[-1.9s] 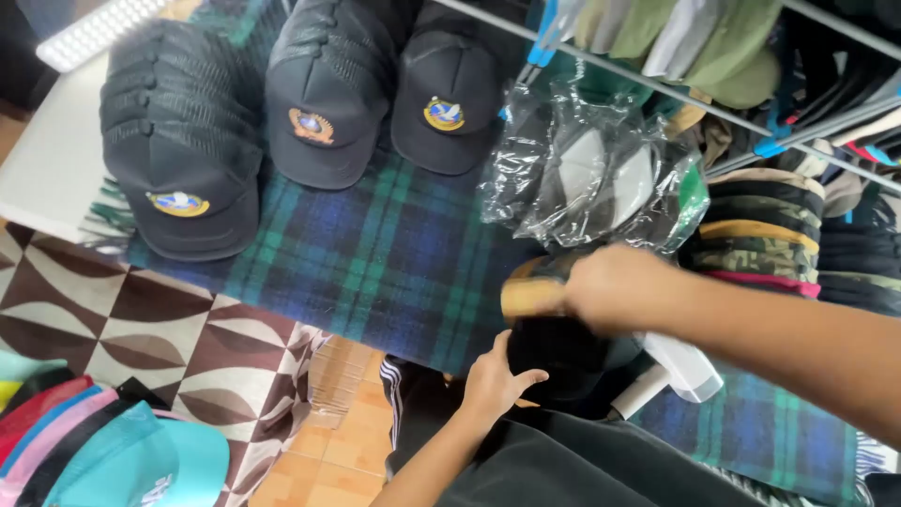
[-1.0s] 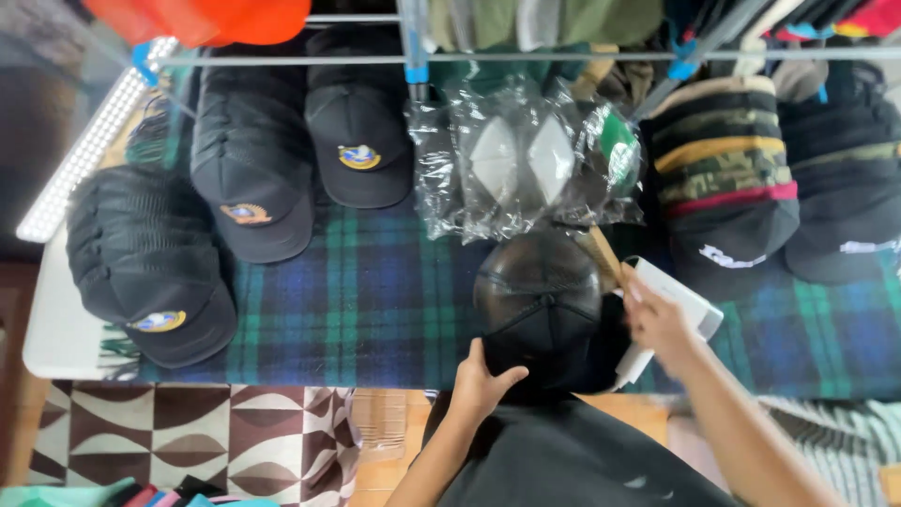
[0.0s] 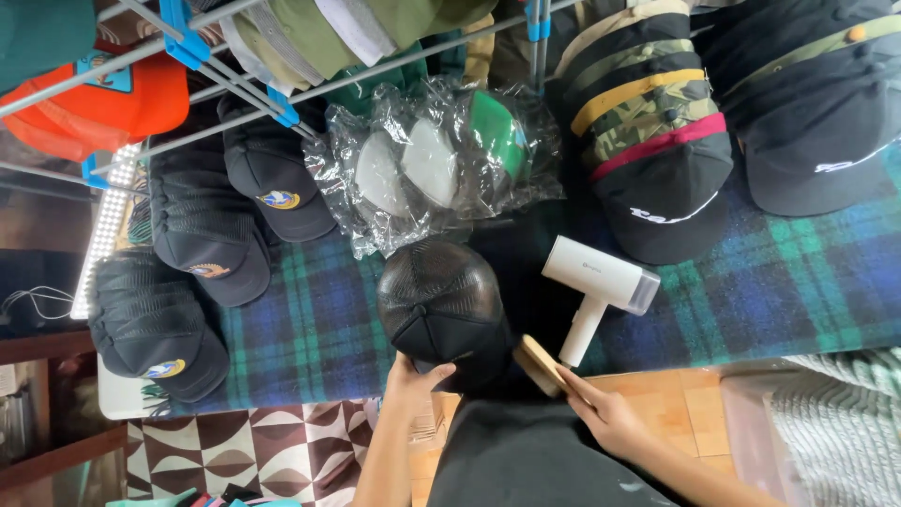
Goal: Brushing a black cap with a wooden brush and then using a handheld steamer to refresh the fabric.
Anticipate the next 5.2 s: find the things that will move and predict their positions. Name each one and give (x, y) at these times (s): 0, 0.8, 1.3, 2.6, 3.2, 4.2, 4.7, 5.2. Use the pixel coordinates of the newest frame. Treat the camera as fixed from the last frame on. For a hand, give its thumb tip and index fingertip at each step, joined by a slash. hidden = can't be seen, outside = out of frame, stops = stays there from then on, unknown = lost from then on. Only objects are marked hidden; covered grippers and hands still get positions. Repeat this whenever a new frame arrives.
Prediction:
wooden brush: (549, 370) (467, 239) (542, 386) (399, 397) (440, 376) (402, 382) (453, 415) (485, 387)
left hand: (451, 366)/(419, 338) (457, 365)/(404, 337) (437, 368)/(396, 336) (408, 418)/(393, 391) (452, 393)/(435, 381) (421, 397)/(395, 388) (477, 422)/(446, 419) (487, 410)/(492, 397)
right hand: (574, 399)/(560, 367) (492, 260)/(479, 236) (554, 421)/(555, 386) (397, 323)/(381, 316) (387, 304)/(370, 296) (391, 299)/(373, 294) stops

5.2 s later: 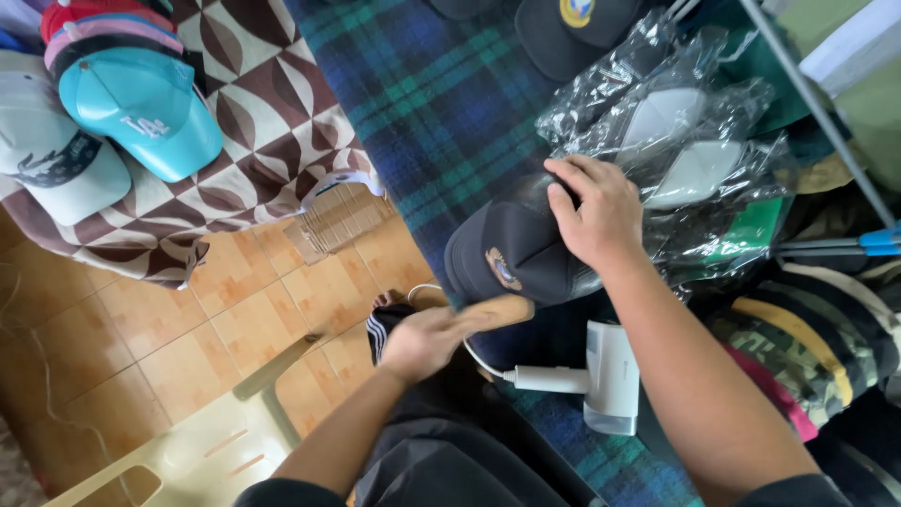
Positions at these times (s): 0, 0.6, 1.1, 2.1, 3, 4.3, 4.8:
wooden brush: (483, 317) (441, 221) (494, 200) (471, 244) (529, 337) (468, 297) (476, 217)
left hand: (464, 329)/(474, 327) (456, 266)/(455, 259) (481, 240)/(486, 213) (472, 265)/(463, 234) (500, 363)/(524, 355) (462, 327)/(464, 301) (476, 247)/(474, 212)
right hand: (555, 187)/(547, 165) (594, 175)/(575, 159) (660, 173)/(626, 147) (552, 196)/(550, 167) (554, 194)/(550, 167) stops

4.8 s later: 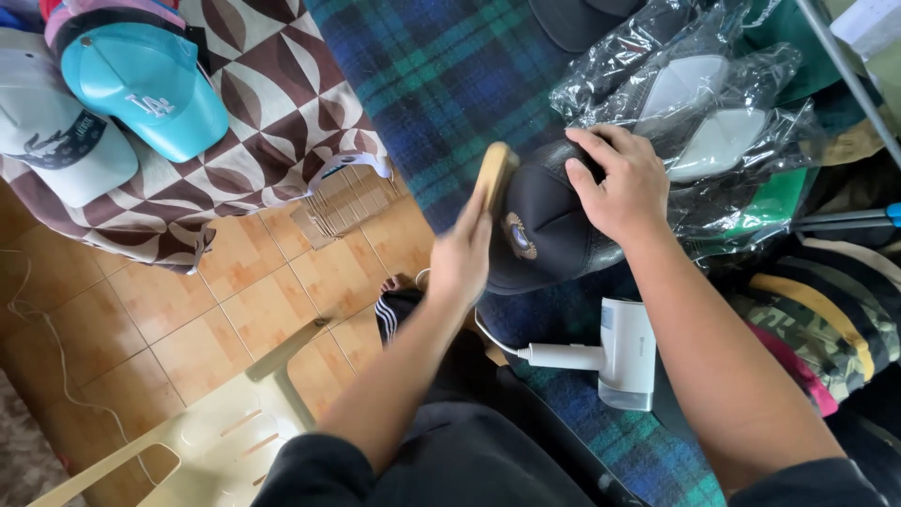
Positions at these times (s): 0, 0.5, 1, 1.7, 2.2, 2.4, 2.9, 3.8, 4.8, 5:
wooden brush: (489, 190) (474, 286) (464, 193) (457, 175) (508, 140) (546, 197) (523, 271) (523, 137) (472, 146) (460, 147)
left hand: (490, 220)/(486, 185) (456, 313)/(470, 294) (463, 211)/(463, 181) (471, 203)/(469, 164) (536, 162)/(514, 170) (578, 209)/(571, 210) (585, 271)/(575, 254) (528, 115)/(543, 112) (470, 134)/(464, 131) (455, 146)/(447, 138)
right hand: (573, 162)/(569, 132) (570, 164)/(568, 134) (591, 147)/(579, 125) (608, 276)/(628, 252) (555, 278)/(529, 278) (550, 279)/(540, 275) (488, 277)/(481, 274) (504, 287)/(504, 283) (576, 358)/(582, 380) (559, 337)/(574, 371)

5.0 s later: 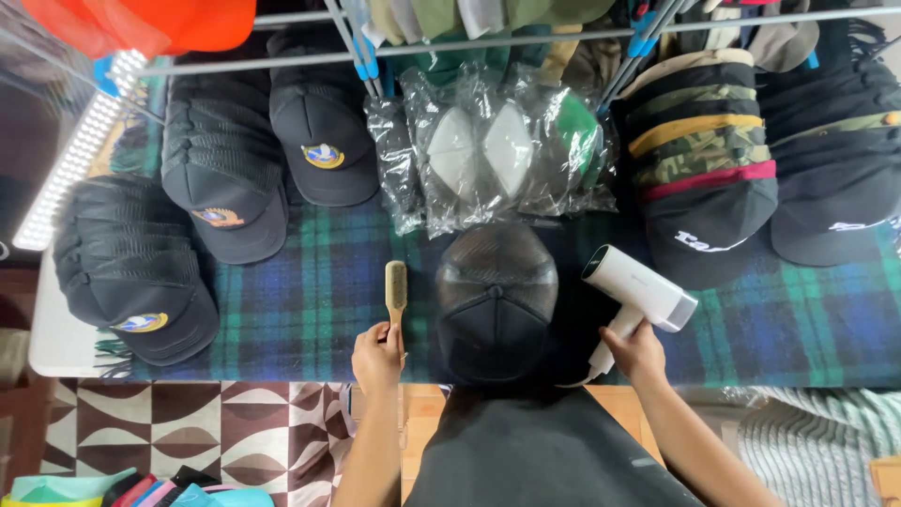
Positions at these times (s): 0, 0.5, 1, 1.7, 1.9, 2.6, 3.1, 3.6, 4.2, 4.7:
white handheld steamer: (636, 294) (636, 251) (547, 221) (518, 228) (532, 222) (604, 256) (535, 260) (611, 281) (546, 307) (597, 353)
left hand: (397, 326)/(387, 327) (440, 299)/(427, 280) (536, 311)/(465, 248) (525, 315)/(458, 251) (526, 317)/(458, 251) (528, 311)/(459, 248) (533, 312)/(464, 248) (530, 312)/(462, 249) (475, 288)/(471, 249) (488, 297)/(472, 251)
right hand: (597, 330)/(633, 329) (648, 319)/(660, 271) (593, 277)/(586, 226) (565, 277)/(559, 222) (577, 276)/(573, 218) (620, 295)/(624, 279) (591, 310)/(579, 261) (617, 329)/(625, 306) (558, 372)/(574, 328) (576, 396)/(593, 379)

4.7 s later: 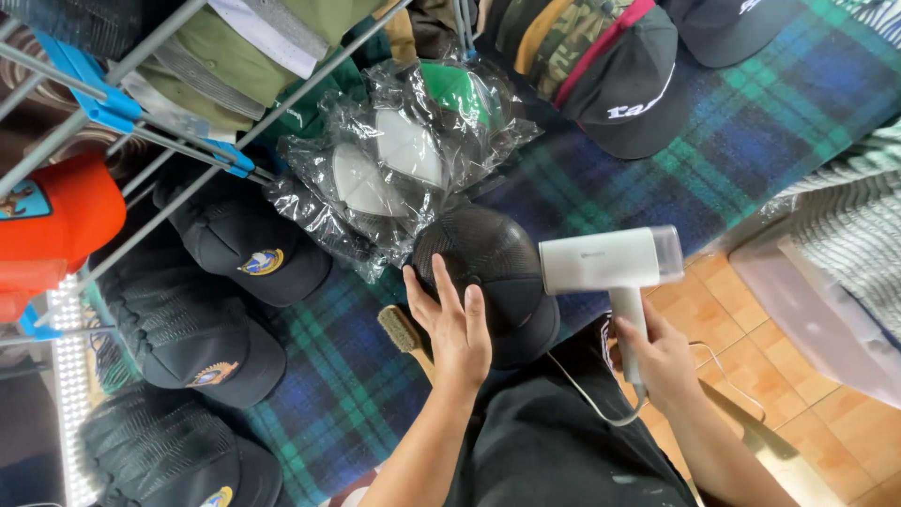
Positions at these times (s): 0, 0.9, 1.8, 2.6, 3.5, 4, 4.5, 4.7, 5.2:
white handheld steamer: (612, 268) (578, 245) (335, 261) (353, 390) (372, 268) (405, 214) (415, 225) (440, 210) (439, 208)
left hand: (473, 289)/(436, 257) (482, 303)/(405, 278) (547, 345)/(526, 311) (544, 329)/(492, 300) (565, 311)/(554, 298) (579, 304)/(571, 291) (500, 297)/(483, 282) (505, 291)/(476, 279) (506, 290)/(474, 280)
right hand: (619, 319)/(626, 293) (608, 328)/(631, 274) (378, 274)/(352, 225) (370, 366)/(372, 350) (429, 245)/(372, 221) (487, 203)/(423, 174) (495, 211)/(434, 189) (522, 192)/(459, 175) (518, 195)/(456, 170)

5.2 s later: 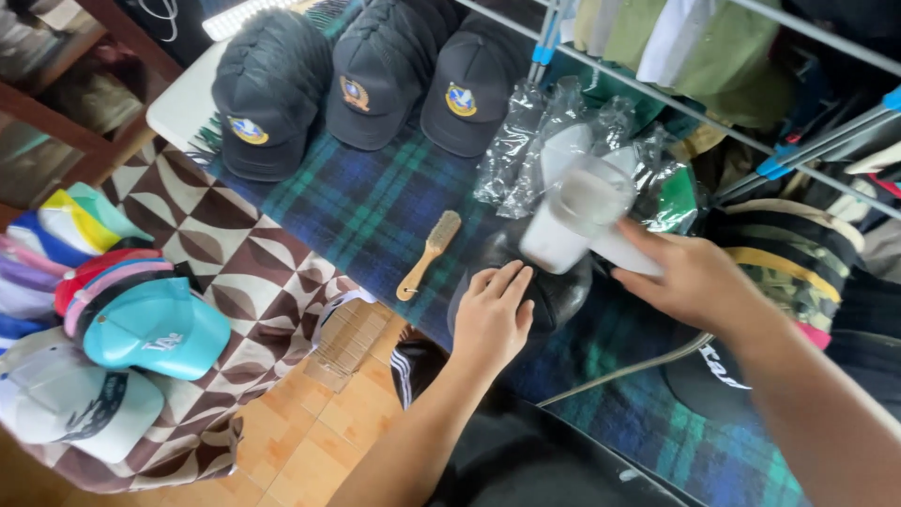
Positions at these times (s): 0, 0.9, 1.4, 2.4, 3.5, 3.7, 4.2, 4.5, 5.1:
white handheld steamer: (580, 218) (628, 262) (643, 332) (569, 393) (534, 395) (551, 392) (544, 392) (534, 392) (505, 400)
left hand: (530, 298)/(530, 268) (531, 306)/(527, 270) (538, 291)/(541, 256) (556, 284)/(577, 251) (546, 307)/(573, 306) (556, 300)/(582, 292) (559, 299)/(585, 292) (557, 302)/(585, 290) (566, 288)/(586, 283)
right hand: (620, 276)/(616, 221) (641, 337)/(666, 288) (631, 381)/(648, 365) (524, 409)/(532, 401) (491, 398)/(491, 394) (507, 398)/(517, 394) (496, 394)/(490, 394) (489, 391)/(497, 390) (452, 402)/(455, 403)

